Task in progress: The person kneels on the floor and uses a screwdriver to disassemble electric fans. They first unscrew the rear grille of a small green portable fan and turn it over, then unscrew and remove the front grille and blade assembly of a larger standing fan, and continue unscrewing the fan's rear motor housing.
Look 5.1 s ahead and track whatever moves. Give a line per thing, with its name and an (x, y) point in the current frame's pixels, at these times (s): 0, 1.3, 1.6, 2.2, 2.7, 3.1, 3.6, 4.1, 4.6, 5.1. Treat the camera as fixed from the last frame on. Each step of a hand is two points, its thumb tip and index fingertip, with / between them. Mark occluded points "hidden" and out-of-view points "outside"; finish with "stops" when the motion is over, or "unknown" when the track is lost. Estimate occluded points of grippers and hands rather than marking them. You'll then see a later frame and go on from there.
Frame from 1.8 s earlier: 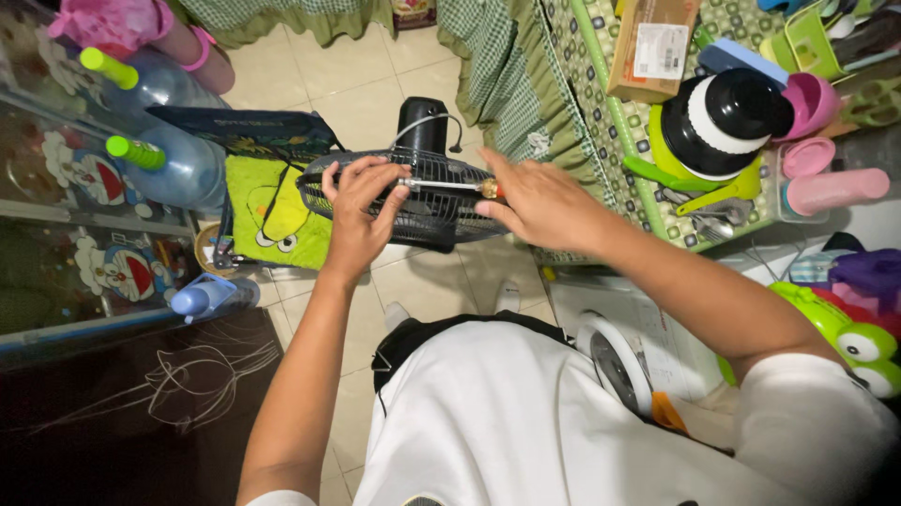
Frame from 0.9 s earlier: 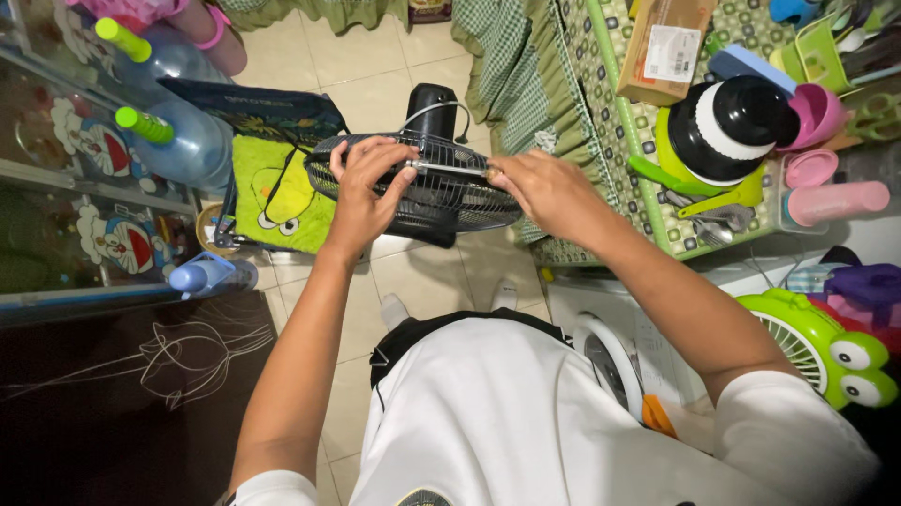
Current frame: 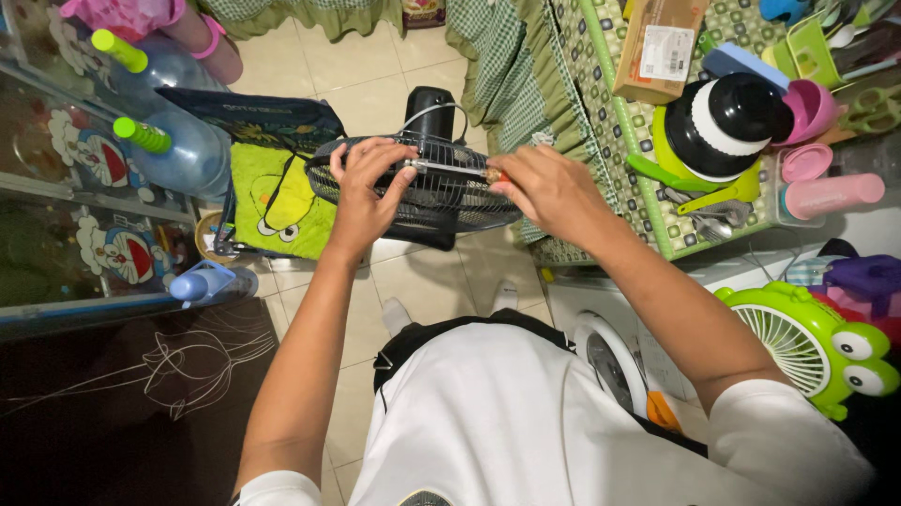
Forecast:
orange-handled screwdriver: (484, 174) (481, 174) (484, 174) (484, 182) (484, 176) (483, 180) (485, 174) (499, 189) (459, 193) (460, 199)
round wire front fan grille: (420, 201) (420, 201) (422, 199) (422, 199) (423, 200) (422, 200) (421, 199) (424, 199) (402, 203) (399, 202)
left hand: (414, 171)/(412, 154) (411, 175)/(407, 159) (411, 174)/(407, 160) (412, 175)/(408, 161) (411, 176)/(407, 161) (411, 174)/(408, 160) (410, 174)/(407, 159) (415, 171)/(334, 132) (332, 224)/(381, 181) (353, 197)/(394, 167)
right hand: (492, 190)/(494, 163) (503, 194)/(502, 172) (501, 189)/(493, 155) (503, 202)/(498, 176) (501, 205)/(492, 162) (505, 203)/(500, 170) (498, 192)/(495, 149) (490, 195)/(499, 170) (476, 193)/(469, 170) (470, 199)/(468, 178)

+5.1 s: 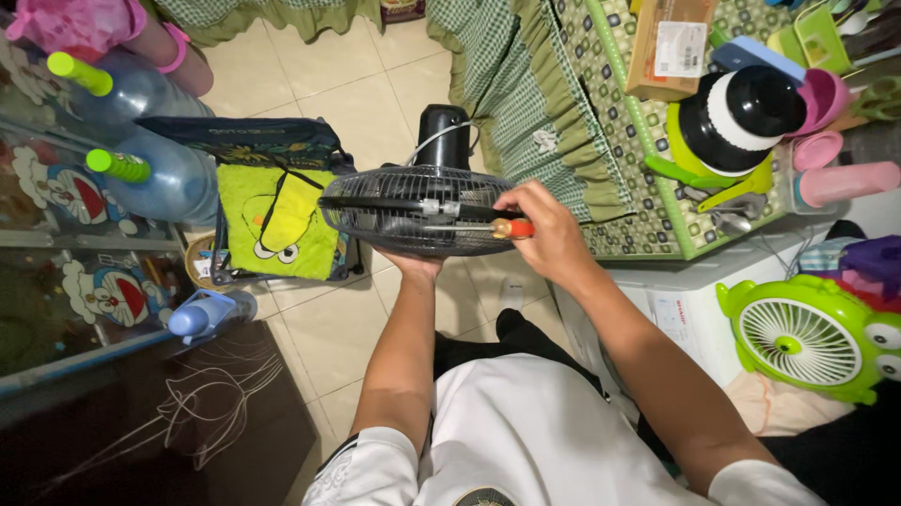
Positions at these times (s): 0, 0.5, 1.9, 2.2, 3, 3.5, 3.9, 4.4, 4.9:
orange-handled screwdriver: (493, 228) (472, 255) (334, 302) (302, 320) (281, 259) (319, 211) (315, 231) (314, 217) (384, 319)
round wire front fan grille: (418, 229) (414, 225) (295, 300) (257, 325) (248, 292) (194, 261) (188, 237) (214, 245) (269, 252)
yellow and grey cloth: (290, 214) (290, 214) (290, 214) (290, 214) (290, 214) (293, 217) (313, 226) (322, 244) (378, 302)
black standing fan: (439, 169) (436, 199) stops
left hand: (363, 222)/(402, 186) (368, 212)/(405, 183) (279, 315)/(276, 304) (180, 336)/(171, 319) (229, 308)/(218, 299) (170, 301)/(153, 306) (166, 286)/(149, 295) (227, 297)/(220, 301) (318, 302)/(310, 293)
right hand: (502, 226)/(501, 205) (474, 246)/(488, 206) (348, 314)/(337, 293) (327, 318)/(299, 305) (282, 267)/(278, 247) (304, 214)/(312, 211) (304, 227)/(309, 224) (307, 219)/(310, 208) (376, 325)/(376, 316)

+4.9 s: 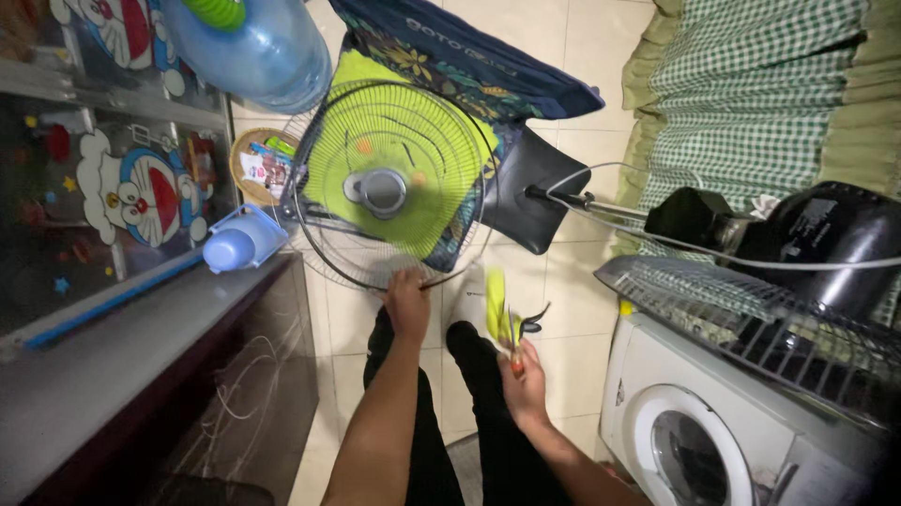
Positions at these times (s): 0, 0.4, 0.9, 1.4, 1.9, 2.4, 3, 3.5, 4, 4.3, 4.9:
orange-handled screwdriver: (514, 351) (529, 355) (573, 338) (790, 463) outside outside outside hidden outside outside outside
round wire front fan grille: (383, 190) (382, 188) (411, 185) stops
yellow and grey cloth: (498, 312) (490, 329) (524, 333) (657, 413) outside outside (877, 204) outside outside outside (808, 446)
left hand: (428, 287)/(423, 272) (445, 278)/(425, 242) (511, 320)/(510, 286) (677, 408)/(666, 373) unknown
right hand: (502, 356)/(502, 340) (507, 357)/(505, 355) (549, 349)/(559, 339) (752, 448)/(787, 462) outside outside outside unknown

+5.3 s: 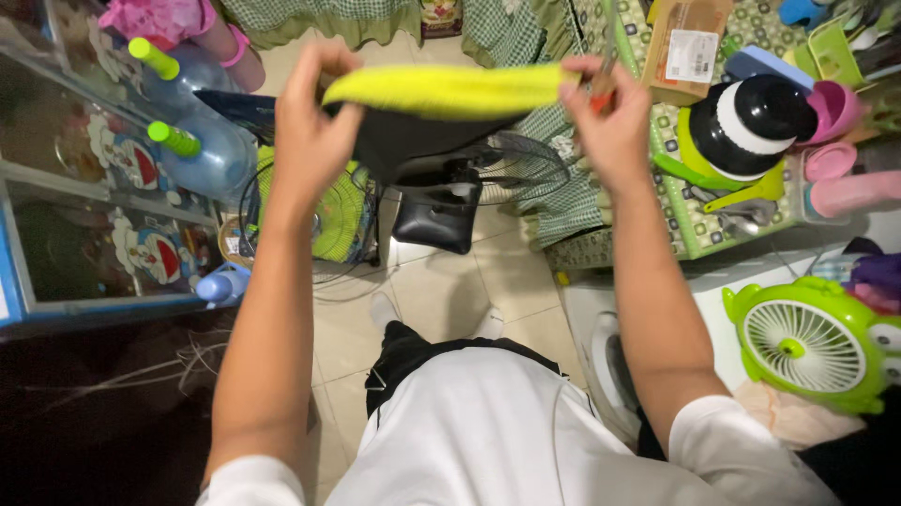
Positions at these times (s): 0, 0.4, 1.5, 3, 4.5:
orange-handled screwdriver: (602, 82) (565, 64) (578, 131) (726, 318) (783, 245)
yellow and grey cloth: (448, 98) (465, 60) (474, 117) stops
black standing fan: (453, 169) (453, 169) (480, 147) (505, 185) (505, 185)
left hand: (355, 99)/(351, 74) (401, 13)/outside (421, 142)/(422, 143) (609, 314)/(612, 299) (589, 297)/(586, 289)
right hand: (562, 90)/(566, 73) (545, 70)/(551, 73) (578, 170)/(582, 151) (713, 307)/(716, 305) (770, 229)/(796, 243)

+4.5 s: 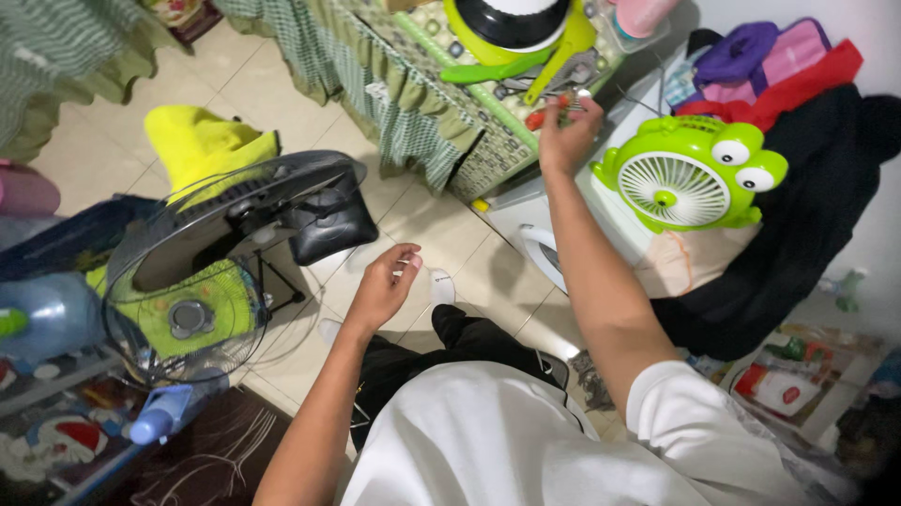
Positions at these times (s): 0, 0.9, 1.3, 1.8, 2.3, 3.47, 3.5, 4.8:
orange-handled screwdriver: (555, 111) (481, 123) stops
black standing fan: (237, 214) (180, 198) (175, 196) (189, 197) (196, 185) (195, 187) (199, 189) (199, 195)
small grey fan blade cap: (263, 235) hidden hidden hidden hidden (224, 228) (227, 229) (236, 227)
left hand: (419, 262)/(417, 251) (237, 237)/(225, 197) (224, 240)/(225, 222) (231, 240)/(229, 234) (205, 237)/(198, 198) (225, 308)/(230, 304) (228, 305)/(232, 302) (217, 222)/(252, 219)
right hand: (551, 89)/(582, 90) (183, 227)/(168, 235) (166, 218)/(178, 210) (172, 202)/(198, 190) (208, 188)/(252, 203) (217, 213)/(220, 231) (217, 214)/(222, 231) (259, 212)/(247, 226)

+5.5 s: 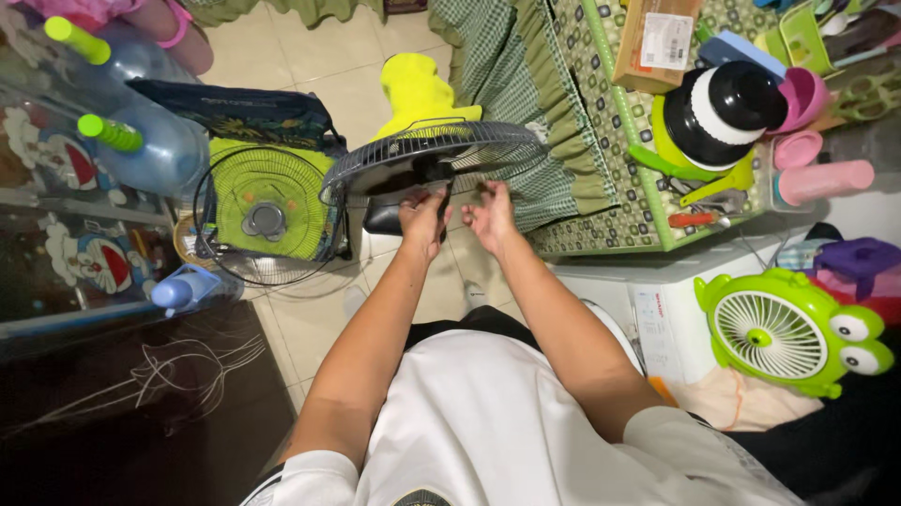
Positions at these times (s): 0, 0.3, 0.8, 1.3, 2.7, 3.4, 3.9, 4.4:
black standing fan: (429, 149) (427, 143) (431, 149) (431, 148) (430, 146) (434, 146) (435, 151) (440, 168)
small grey fan blade cap: (439, 187) (441, 183) (443, 186) (449, 186) (447, 188) (442, 190) (447, 197) (531, 233)
left hand: (444, 178)/(430, 177) (454, 170)/(450, 171) (434, 164)/(450, 166) (445, 181)/(443, 172) (434, 214)/(434, 170) (438, 195)/(427, 167) (443, 198)/(436, 176) (480, 226)/(476, 209)
right hand: (495, 168)/(480, 172) (448, 223)/(428, 215) (486, 187)/(483, 183) (446, 182)/(454, 162) (457, 173)/(427, 191) (442, 168)/(424, 188) (445, 173)/(440, 178) (538, 225)/(532, 225)

